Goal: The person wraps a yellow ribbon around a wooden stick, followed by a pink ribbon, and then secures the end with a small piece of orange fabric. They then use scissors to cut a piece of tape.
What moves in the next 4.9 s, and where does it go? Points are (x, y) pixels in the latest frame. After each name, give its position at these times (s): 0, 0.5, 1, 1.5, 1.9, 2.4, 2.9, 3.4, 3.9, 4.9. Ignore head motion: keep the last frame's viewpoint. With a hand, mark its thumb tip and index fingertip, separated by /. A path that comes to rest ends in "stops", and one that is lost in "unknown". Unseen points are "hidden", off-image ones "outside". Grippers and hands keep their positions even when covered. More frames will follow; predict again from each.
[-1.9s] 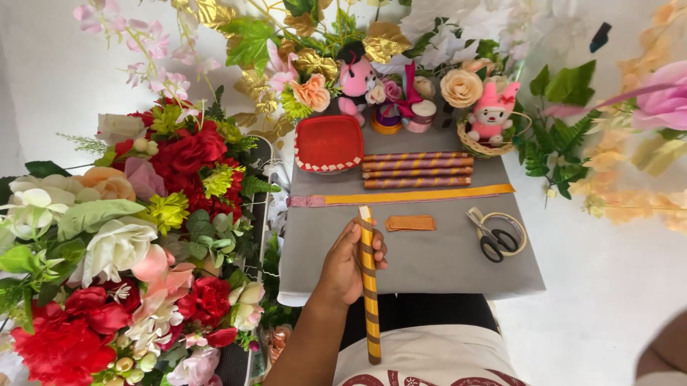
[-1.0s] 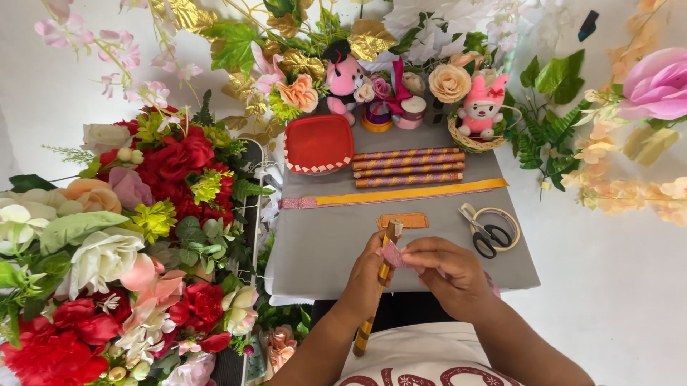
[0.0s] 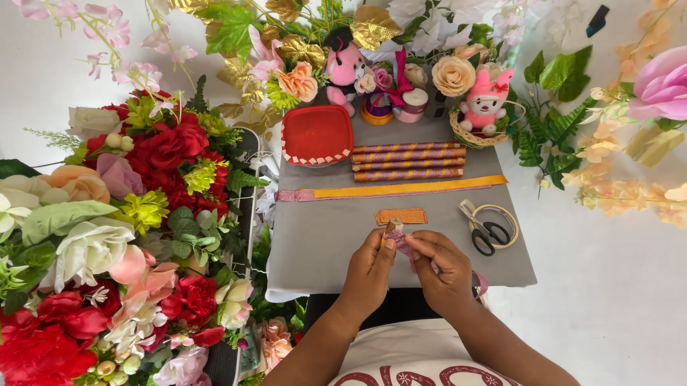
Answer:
wooden stick wrapped in yellow ribbon: (376, 279) (341, 277) (341, 278) (342, 229) (339, 229) (355, 239) (361, 240) (338, 283) (362, 287) (375, 288)
pink glitter ribbon: (438, 266) (414, 259) (419, 296) (409, 292) (406, 291) (416, 305) (421, 307) (429, 310) (421, 301) (425, 297)
left hand: (390, 241)/(403, 240) (346, 226)/(358, 237) (349, 232)/(359, 245) (343, 232)/(348, 248) (337, 231)/(350, 239) (358, 234)/(368, 246) (364, 236)/(372, 243) (378, 243)/(378, 244) (370, 234)/(370, 235) (377, 246)/(375, 238)
right hand: (414, 251)/(405, 240) (457, 287)/(445, 278) (489, 284)/(504, 292) (353, 149)/(352, 153) (343, 155)/(342, 155) (365, 226)/(364, 232) (371, 229)/(363, 232) (382, 230)/(374, 223) (375, 247)/(374, 224) (389, 243)/(391, 248)

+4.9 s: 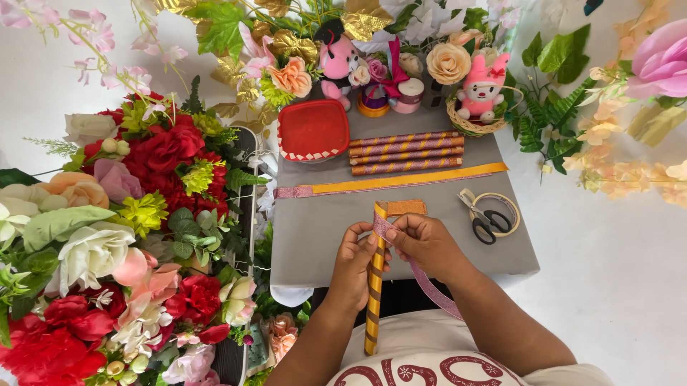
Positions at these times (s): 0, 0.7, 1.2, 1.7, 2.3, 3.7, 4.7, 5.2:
wooden stick wrapped in yellow ribbon: (376, 279) (374, 278) (376, 275) (389, 234) (391, 251) (397, 226) (402, 213) (405, 221)
pink glitter ribbon: (425, 285) (427, 286) (427, 283) (435, 267) (431, 265) (427, 250) (416, 224) (412, 216)
left hand: (376, 237)/(373, 229) (376, 239)/(373, 237) (386, 245)/(370, 231) (390, 248)/(386, 243) (385, 249)/(405, 249) (397, 250)/(391, 242) (391, 252)/(392, 242) (389, 254)/(400, 244)
right hand: (388, 234)/(390, 239) (384, 239)/(387, 242) (383, 238)/(381, 234) (405, 216)/(405, 204) (399, 225)/(395, 213) (404, 219)/(407, 200) (407, 220)/(408, 200) (403, 225)/(403, 214)

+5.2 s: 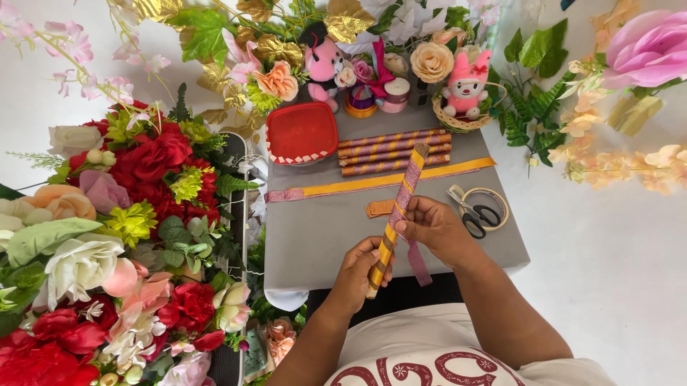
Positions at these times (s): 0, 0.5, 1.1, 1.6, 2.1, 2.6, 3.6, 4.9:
wooden stick wrapped in yellow ribbon: (395, 220) (390, 207) (387, 210) (392, 212) (392, 199) (403, 200) (405, 193) (395, 186)
pink glitter ribbon: (401, 214) (395, 213) (391, 205) (396, 203) (395, 193) (406, 194) (406, 190) (395, 180)
left hand: (381, 253)/(391, 242) (382, 247)/(383, 239) (376, 253)/(375, 216) (384, 255)/(376, 219) (379, 248)/(377, 238) (395, 256)/(386, 230) (395, 253)/(384, 242) (392, 251)/(390, 235)

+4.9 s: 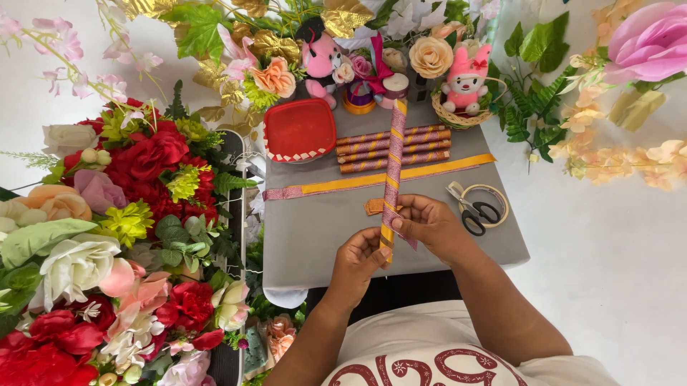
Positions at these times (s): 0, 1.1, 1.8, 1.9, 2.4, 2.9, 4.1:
wooden stick wrapped in yellow ribbon: (393, 182) (382, 172) (393, 167) (386, 170) (357, 169) (357, 168) (318, 190)
pink glitter ribbon: (393, 177) (382, 172) (393, 167) (386, 170) (357, 169) (357, 168) (320, 192)
left hand: (390, 249)/(388, 232) (383, 245)/(367, 212) (392, 250)/(375, 225) (389, 246)/(375, 226) (380, 243)/(370, 213) (383, 243)/(376, 216) (368, 242)/(366, 213)
right hand: (391, 223)/(388, 203) (387, 231)/(385, 205) (380, 230)/(380, 216) (380, 230)/(380, 214) (384, 234)/(383, 224) (374, 240)/(371, 228) (371, 242)/(376, 238)

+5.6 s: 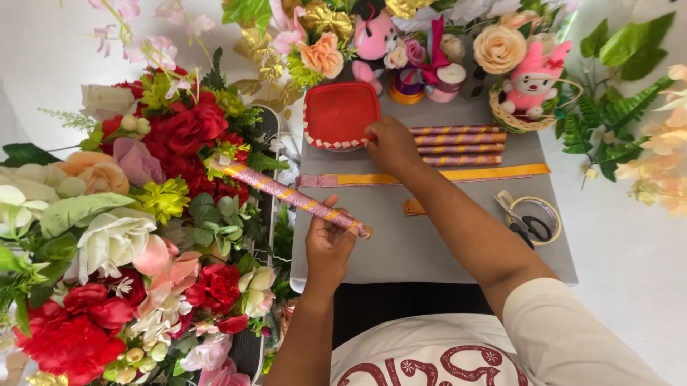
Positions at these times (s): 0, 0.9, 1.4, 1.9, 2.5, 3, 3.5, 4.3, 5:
wooden stick wrapped in yellow ribbon: (292, 197) (291, 206) (309, 207) (325, 200) (408, 247) (371, 273) (367, 270) (376, 284) (373, 289)
pink glitter ribbon: (294, 198) (295, 207) (313, 208) (328, 204) (408, 250) (372, 280) (368, 279) (374, 295) (369, 303)
small orange fabric piece: (414, 207) (414, 207) (414, 207) (414, 207) (414, 207) (414, 207) (419, 207) (408, 234) (403, 234)
left hand: (359, 231)/(338, 199) (370, 234)/(343, 202) (386, 245)/(362, 206) (394, 253)/(375, 207) (412, 299)/(409, 268) (368, 234)/(373, 226) (368, 241)/(368, 223) (389, 248)/(397, 227) (393, 242)/(400, 238)
right hand: (367, 145)/(367, 137) (381, 232)/(382, 237) (390, 242)/(395, 238) (398, 246)/(405, 240) (407, 248)/(398, 230) (407, 237)/(400, 236) (426, 208)/(425, 206) (413, 235)/(412, 234) (407, 236)/(401, 236)

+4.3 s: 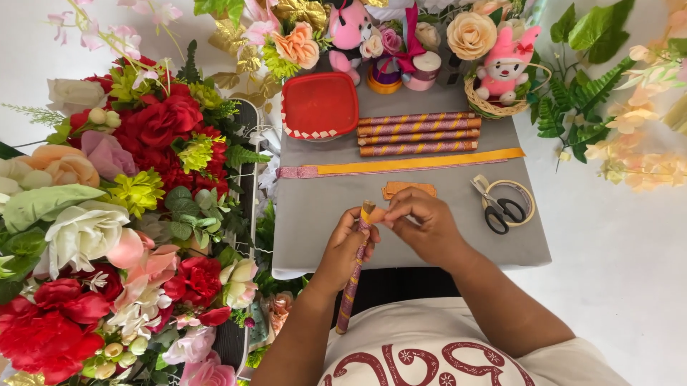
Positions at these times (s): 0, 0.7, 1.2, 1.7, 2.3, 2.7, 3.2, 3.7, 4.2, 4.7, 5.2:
wooden stick wrapped in yellow ribbon: (354, 268) (351, 273) (339, 273) (325, 269) (329, 275) (336, 274) (356, 264) (356, 274) (368, 267) stops
pink glitter ribbon: (352, 279) (347, 287) (336, 291) (322, 293) (325, 299) (332, 296) (342, 292) (353, 288) (365, 277) stops
small orange fabric piece: (380, 216) (376, 217) (364, 213) (337, 208) (341, 212) (352, 217) (373, 230) (378, 223) (390, 226) (390, 225) (387, 238)
left hand: (366, 233)/(374, 212) (370, 226)/(377, 222) (353, 219)/(363, 221) (336, 216)/(348, 218) (345, 219)/(354, 222) (352, 221)/(360, 227) (374, 236)/(373, 236) (375, 237)/(367, 221) (379, 236)/(379, 219) (369, 230)/(371, 219) (378, 247)/(378, 229)
right hand: (387, 218)/(386, 217) (382, 219)/(375, 219) (373, 174)/(371, 171) (336, 133)/(334, 131) (348, 210)/(346, 213) (360, 218)/(356, 214) (374, 229)/(368, 229) (389, 219)/(385, 210) (402, 227)/(393, 215) (404, 226)/(394, 217) (404, 234)/(395, 231)

